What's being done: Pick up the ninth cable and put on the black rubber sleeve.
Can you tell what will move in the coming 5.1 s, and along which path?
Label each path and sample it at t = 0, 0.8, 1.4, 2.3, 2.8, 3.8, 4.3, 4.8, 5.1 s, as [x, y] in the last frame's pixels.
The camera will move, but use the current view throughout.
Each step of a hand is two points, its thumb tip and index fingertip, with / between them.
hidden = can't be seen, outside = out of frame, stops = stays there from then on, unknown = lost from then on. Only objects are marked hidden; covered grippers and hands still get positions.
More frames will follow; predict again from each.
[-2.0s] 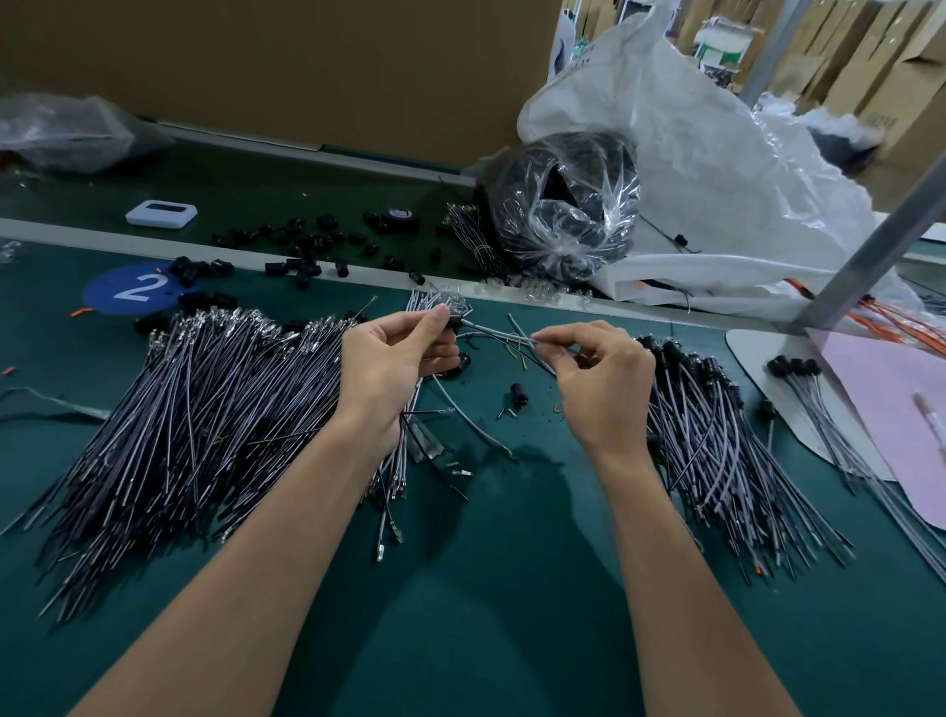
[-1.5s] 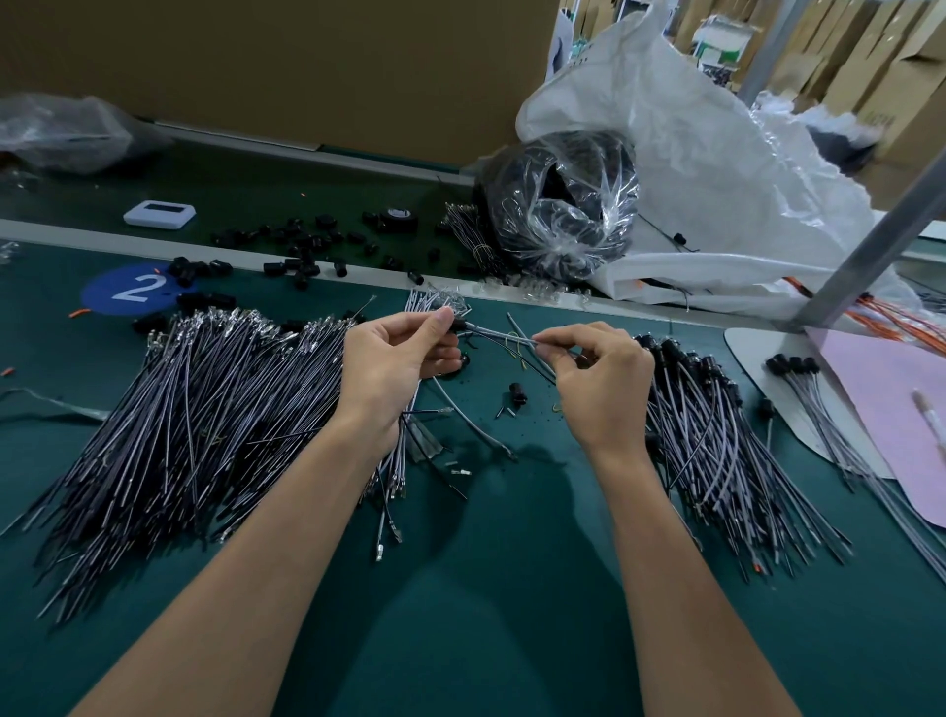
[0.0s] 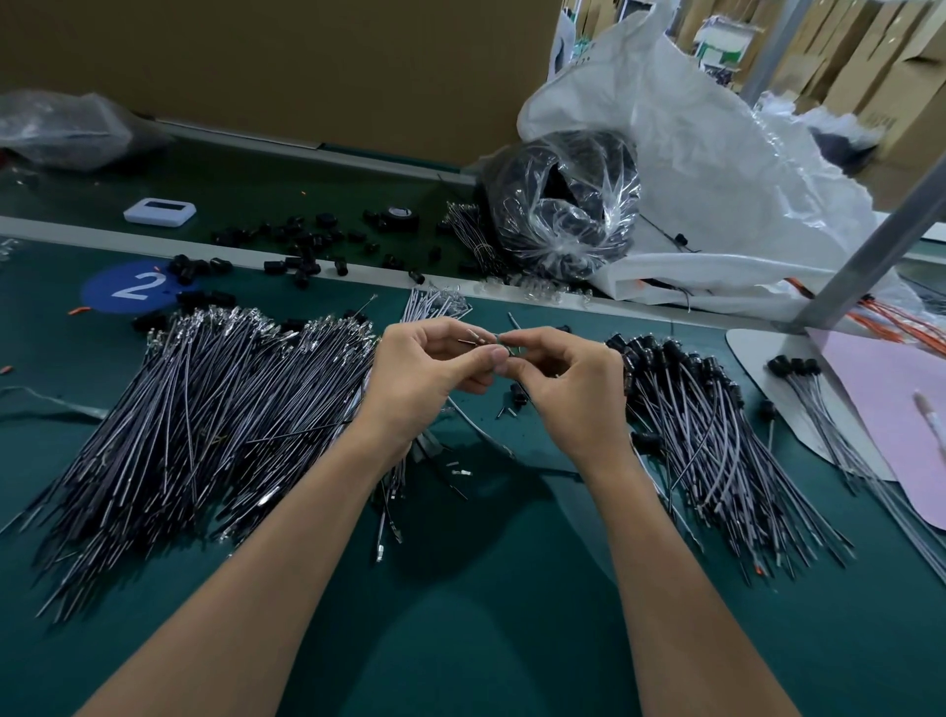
grey and black two-wire cable: [510, 353] [442, 315] [580, 402] [498, 421] [495, 420] [504, 411] [494, 410] stops
black rubber sleeve: [506, 352] [509, 348] [571, 296] [488, 328] [481, 338] stops
left hand: [505, 351]/[499, 343] [371, 277]/[379, 281] [488, 309]/[498, 316] [503, 331]/[490, 300] [480, 321]/[482, 312] [484, 322]/[476, 312] [471, 320]/[471, 306] [469, 324]/[477, 311] [475, 326]/[478, 311]
right hand: [498, 360]/[497, 337] [499, 356]/[507, 349] [567, 308]/[563, 301] [474, 355]/[475, 362] [473, 358]/[474, 354] [480, 351]/[487, 348] [480, 349]/[485, 349] [478, 354]/[480, 350] [479, 356]/[479, 354]

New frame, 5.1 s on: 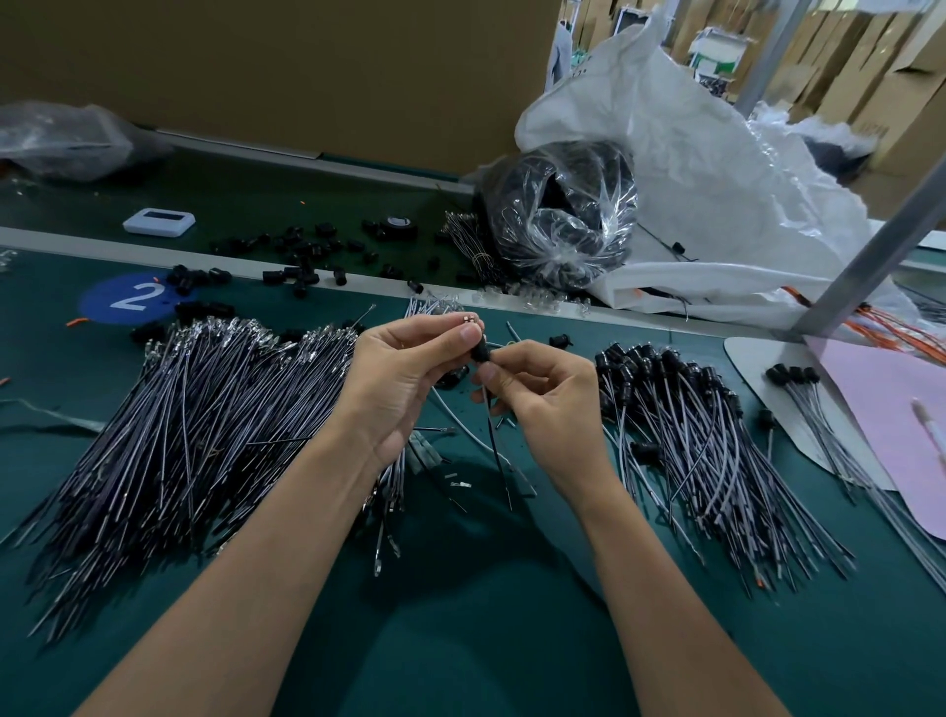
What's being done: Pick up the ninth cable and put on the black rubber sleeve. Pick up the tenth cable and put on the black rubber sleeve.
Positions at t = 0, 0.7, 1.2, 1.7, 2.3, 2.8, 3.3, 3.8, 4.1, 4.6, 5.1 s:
grey and black two-wire cable: [492, 421] [492, 382] [500, 378] [502, 407] [421, 410] [423, 403] [433, 408] [428, 402] [432, 407] [441, 403] [444, 407]
black rubber sleeve: [479, 349] [479, 352] [484, 328] [466, 306] [458, 326] [466, 351] [474, 366] [472, 362] [477, 363] [500, 361] [509, 360]
left hand: [473, 338]/[476, 322] [476, 340]/[468, 341] [508, 349]/[510, 323] [483, 322]/[486, 298] [458, 340]/[463, 336] [459, 356]/[471, 334] [469, 369]/[482, 352] [465, 366]/[477, 350] [470, 368]/[482, 351] [496, 372]/[499, 354] [498, 368]/[505, 359]
right hand: [478, 367]/[478, 365] [478, 367]/[474, 358] [487, 356]/[490, 375] [477, 361]/[473, 378] [517, 393]/[500, 377] [547, 377]/[526, 351] [531, 304]/[519, 281] [520, 340]/[507, 337] [519, 347]/[516, 337] [521, 355]/[513, 344] [521, 353]/[519, 336]

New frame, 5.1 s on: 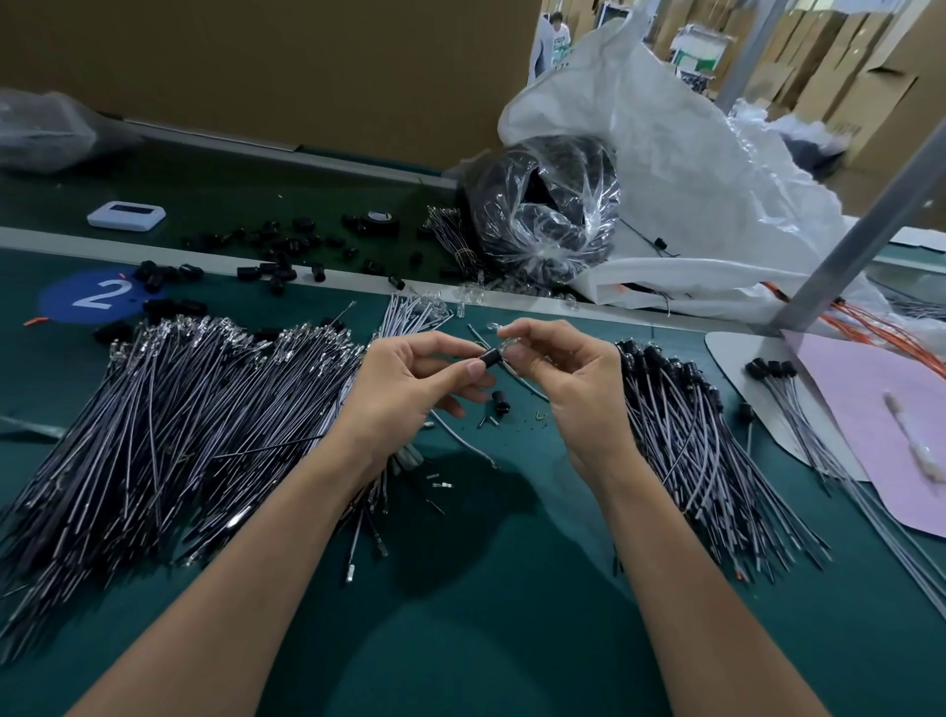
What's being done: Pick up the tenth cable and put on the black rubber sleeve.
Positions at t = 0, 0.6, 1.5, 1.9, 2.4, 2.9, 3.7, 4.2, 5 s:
grey and black two-wire cable: [426, 407] [425, 411] [430, 419] [429, 423] [426, 444] [736, 436] hidden hidden hidden
black rubber sleeve: [491, 358] [496, 366] [498, 369] [500, 372] [516, 364] [775, 351] hidden hidden hidden
grey and black two-wire cable: hidden hidden hidden hidden hidden hidden hidden [421, 353] [513, 361]
left hand: [481, 366]/[487, 357] [487, 374]/[490, 358] [487, 380]/[493, 364] [487, 383]/[496, 372] [504, 367]/[513, 359] [397, 286]/[441, 314] [388, 283]/[412, 303] [414, 306]/[436, 312] [335, 379]/[335, 354]
right hand: [503, 350]/[501, 333] [512, 361]/[506, 359] [511, 365]/[505, 361] [504, 374]/[502, 366] [525, 357]/[521, 352] [782, 326]/[760, 330] [488, 369]/[480, 371] [474, 396]/[472, 399] [507, 357]/[501, 363]

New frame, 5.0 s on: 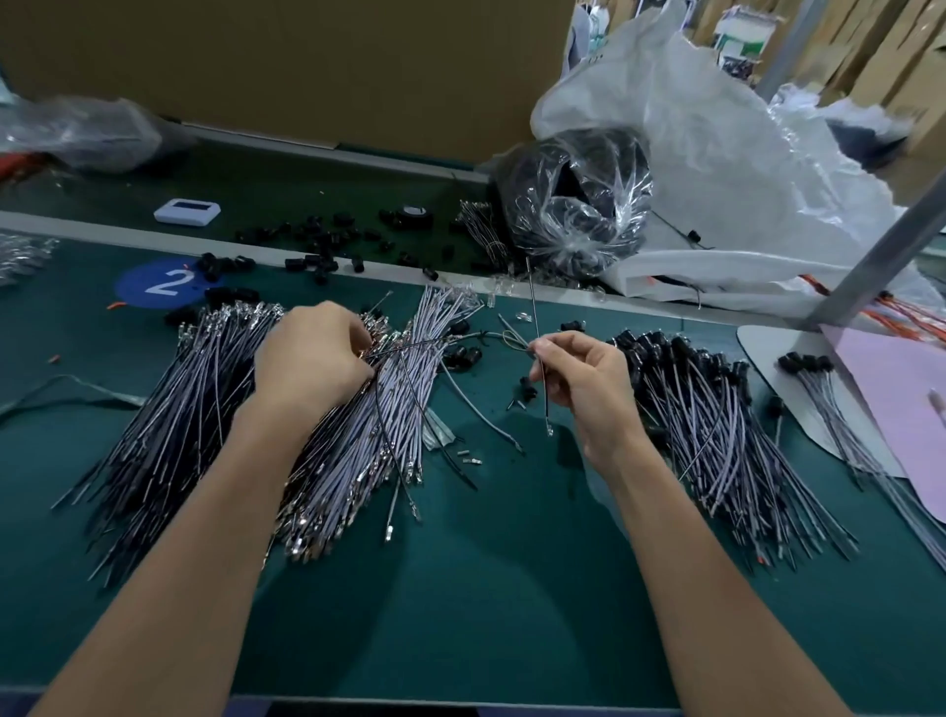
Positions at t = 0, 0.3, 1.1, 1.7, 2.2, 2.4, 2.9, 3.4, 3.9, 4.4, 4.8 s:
grey and black two-wire cable: [540, 347] [530, 350] [523, 340] [532, 355] [523, 355] [535, 348] [493, 354] [491, 366] stops
left hand: [373, 361]/[374, 338] [374, 351]/[373, 352] [414, 354]/[410, 327] [495, 393]/[528, 383] [526, 413]/[543, 415] [518, 367]/[542, 368] [464, 324]/[463, 316] [454, 318]/[458, 316] [466, 325]/[466, 321] [435, 297]/[439, 287] [452, 271]/[455, 270]
right hand: [534, 344]/[528, 349] [527, 347]/[521, 354] [522, 346]/[520, 353] [527, 356]/[521, 367] [515, 350]/[514, 359] [526, 344]/[525, 349] [499, 360]/[501, 362] [491, 367]/[491, 366] [487, 368]/[488, 366] [503, 371]/[501, 371] [502, 373]/[499, 370]

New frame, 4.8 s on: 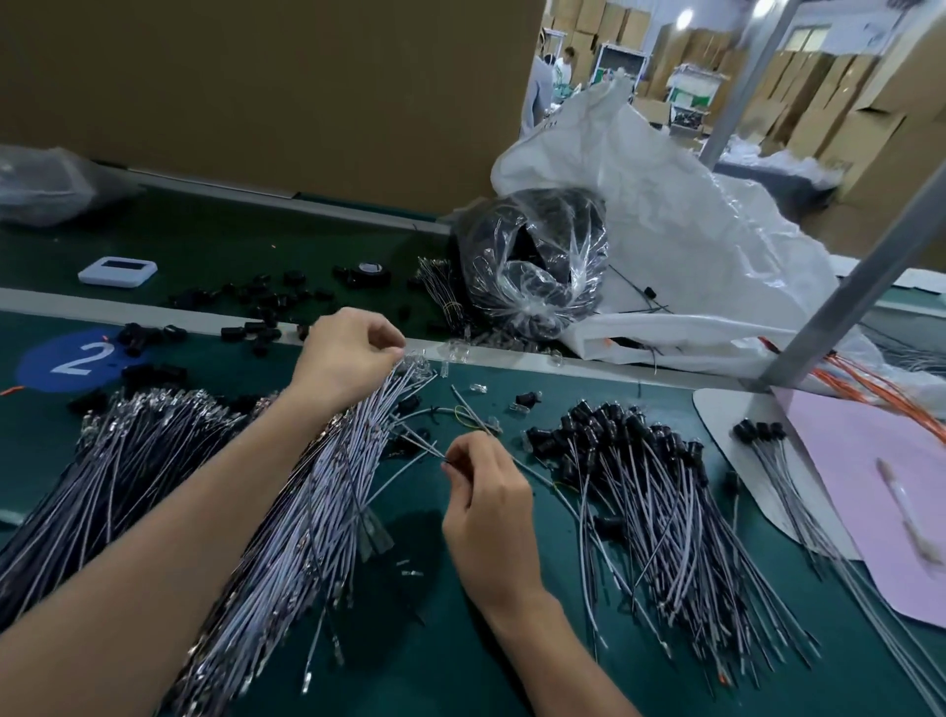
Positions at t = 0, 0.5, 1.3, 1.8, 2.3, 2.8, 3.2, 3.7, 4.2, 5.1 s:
grey and black two-wire cable: [436, 451] [437, 456] [487, 423] [488, 432] [473, 439] [472, 432] [475, 432] [475, 432] [477, 428] [455, 433]
black rubber sleeve: hidden hidden [412, 413] [415, 422] [444, 438] [409, 404] [418, 411] [426, 416] [427, 414] [459, 441]
left hand: [401, 346]/[405, 344] [367, 337]/[385, 340] [419, 424]/[422, 396] [425, 437]/[429, 411] [444, 449]/[443, 423] [397, 410]/[399, 393] [407, 415]/[408, 399] [415, 422]/[418, 403] [417, 417]/[418, 401] [451, 439]/[450, 439]
right hand: [451, 463]/[447, 462] [453, 464]/[446, 465] [492, 432]/[487, 432] [488, 439]/[484, 438] [472, 444]/[467, 445] [484, 440]/[479, 431] [487, 437]/[484, 429] [483, 437]/[479, 430] [484, 437]/[481, 428] [445, 449]/[450, 426]

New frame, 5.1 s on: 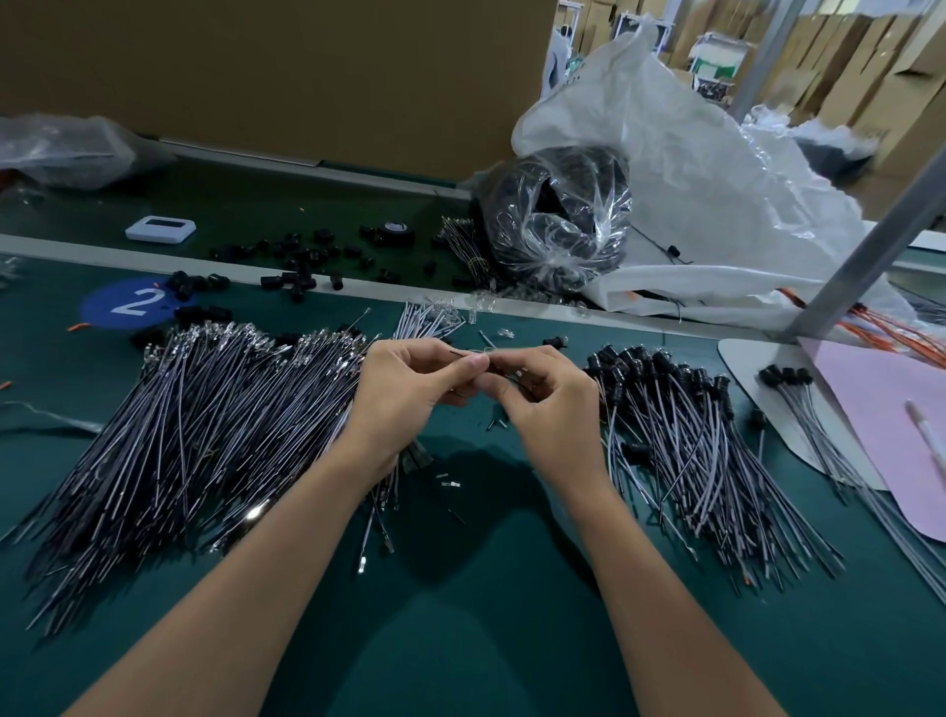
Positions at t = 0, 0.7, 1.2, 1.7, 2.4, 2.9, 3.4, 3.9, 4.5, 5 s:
grey and black two-wire cable: [488, 358] [545, 378] [507, 427] [506, 428] [499, 425] [495, 427] [495, 428] [510, 429] [484, 423] [401, 438]
black rubber sleeve: [492, 365] [586, 331] [474, 346] [478, 363] [471, 359] [466, 359] [467, 368] [485, 353] [470, 328] [463, 348]
left hand: [485, 359]/[483, 361] [494, 395]/[506, 387] [478, 351]/[483, 337] [481, 344]/[482, 330] [462, 331]/[466, 328] [462, 331]/[468, 328] [461, 354]/[458, 359] [502, 380]/[502, 349] [488, 350]/[487, 318] [473, 360]/[475, 355]
right hand: [478, 375]/[483, 353] [587, 331]/[565, 329] [471, 382]/[476, 354] [474, 379]/[467, 385] [469, 381]/[468, 386] [466, 384]/[462, 386] [466, 386]/[459, 379] [488, 377]/[478, 374] [459, 387]/[462, 392] [575, 321]/[529, 374]

